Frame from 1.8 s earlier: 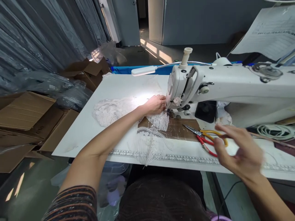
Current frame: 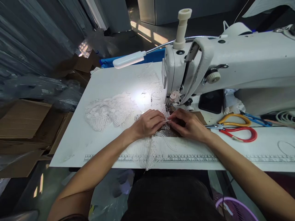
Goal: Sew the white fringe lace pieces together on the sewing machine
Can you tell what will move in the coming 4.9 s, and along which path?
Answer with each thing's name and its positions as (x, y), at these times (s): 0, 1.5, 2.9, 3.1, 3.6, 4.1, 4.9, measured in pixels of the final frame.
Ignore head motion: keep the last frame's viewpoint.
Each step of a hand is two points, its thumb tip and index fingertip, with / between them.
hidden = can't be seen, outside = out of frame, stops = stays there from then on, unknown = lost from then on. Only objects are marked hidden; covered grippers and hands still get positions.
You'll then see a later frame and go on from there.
white fringe lace piece: (157, 129) (156, 130) (152, 129) (152, 129) (151, 128) (151, 128) (150, 122)
left hand: (166, 123)/(165, 122) (164, 128)/(166, 128) (162, 129)/(167, 118) (163, 128)/(167, 116) (164, 127)/(167, 114) (165, 128)/(166, 111) (148, 84)/(155, 84)
right hand: (170, 123)/(167, 120) (176, 123)/(167, 117) (175, 121)/(167, 115) (175, 122)/(167, 116) (174, 121)/(167, 114) (180, 110)/(176, 113) (179, 116)/(177, 112)

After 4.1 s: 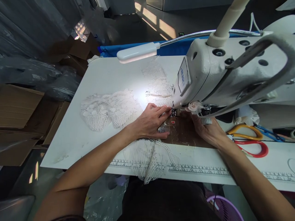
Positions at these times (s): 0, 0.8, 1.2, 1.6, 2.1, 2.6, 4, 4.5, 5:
white fringe lace piece: (154, 132) (151, 125) (150, 124) (154, 141) (165, 133) (165, 128) hidden hidden (162, 126)
left hand: (170, 134)/(172, 115) (154, 82)/(161, 82) (152, 88)/(157, 87) (158, 139)/(154, 136) (165, 127)/(164, 124) (168, 143)/(168, 133) unknown
right hand: (190, 116)/(183, 118) (187, 122)/(184, 116) (186, 122)/(183, 116) (186, 123)/(183, 116) (178, 133)/(179, 129) (178, 129)/(180, 129) unknown

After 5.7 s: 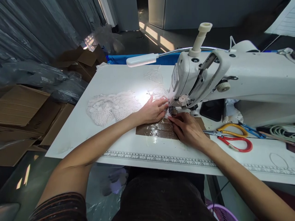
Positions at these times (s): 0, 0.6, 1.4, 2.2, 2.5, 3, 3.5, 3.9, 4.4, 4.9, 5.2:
white fringe lace piece: (161, 103) (161, 99) (160, 96) stops
white fringe lace piece: hidden hidden hidden (128, 112) (126, 115) (141, 121) (153, 135) (162, 132) (161, 125) stops
left hand: (166, 112)/(166, 111) (165, 109)/(169, 107) (159, 104)/(165, 104) (141, 98)/(150, 99) (132, 112)/(139, 110) (144, 136)/(150, 129) (148, 132)/(150, 127) (148, 128)/(144, 128) (148, 121)/(150, 111) (150, 115)/(149, 110) (149, 117)/(145, 119)
right hand: (174, 126)/(169, 119) (174, 125)/(170, 116) (177, 131)/(170, 121) unknown

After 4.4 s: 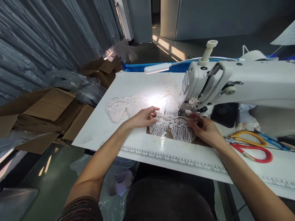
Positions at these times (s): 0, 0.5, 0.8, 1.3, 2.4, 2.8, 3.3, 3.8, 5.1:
white fringe lace piece: (170, 99) (170, 99) (170, 99) (170, 99) (170, 99) (168, 100) (166, 101) (166, 97) (163, 97)
white fringe lace piece: (171, 127) (172, 128) (172, 126) (182, 141) (171, 138) (172, 137) (171, 134) (171, 136) (170, 138)
left hand: (159, 121)/(161, 113) (160, 116)/(159, 112) (160, 118)/(156, 119) (173, 145)/(180, 136) (169, 120)/(169, 108) (160, 106)/(163, 108) (150, 96)/(154, 100) (165, 114)/(167, 108) (169, 120)/(163, 116)
right hand: (189, 123)/(189, 119) (200, 117)/(199, 116) (196, 122)/(193, 123) (171, 126)/(172, 136) (183, 129)/(179, 127) (183, 127)/(183, 132) (181, 131)/(179, 129) (181, 128)/(181, 132) (180, 127)/(179, 131)

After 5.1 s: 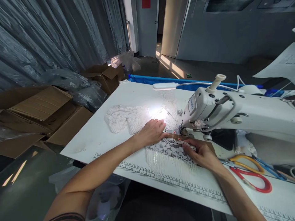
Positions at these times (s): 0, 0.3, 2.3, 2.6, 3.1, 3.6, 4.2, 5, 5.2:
red and yellow handled scissors: (242, 171) (242, 171) (242, 171) (237, 164) (239, 166) (206, 177) (187, 149) (217, 169) (222, 173)
white fringe lace piece: (167, 112) (168, 112) (163, 104) (163, 104) (163, 104) (163, 104) (163, 104) (162, 125) (175, 176)
white fringe lace piece: (170, 155) (170, 155) (178, 152) (171, 154) stops
left hand: (171, 136)/(164, 130) (164, 126)/(160, 127) (173, 152)/(170, 150) (173, 131)/(172, 130) (166, 131)/(160, 133) (167, 136)/(161, 137) (166, 139)/(161, 140) (162, 131)/(162, 126) (185, 157)/(186, 152)
right hand: (182, 146)/(181, 149) (187, 142)/(185, 143) unknown

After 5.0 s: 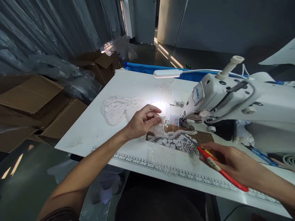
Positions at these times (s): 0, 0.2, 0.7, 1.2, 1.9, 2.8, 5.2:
red and yellow handled scissors: (216, 159) (221, 162) (229, 160) stops
white fringe lace piece: (162, 117) (177, 167) (217, 194) (206, 182) (207, 174) (228, 205) (257, 157)
left hand: (164, 122)/(164, 118) (189, 150)/(190, 145) (257, 199)/(236, 195) (242, 187)/(224, 182) (238, 168)/(223, 160) (261, 205)/(232, 193) (165, 125)/(167, 123)

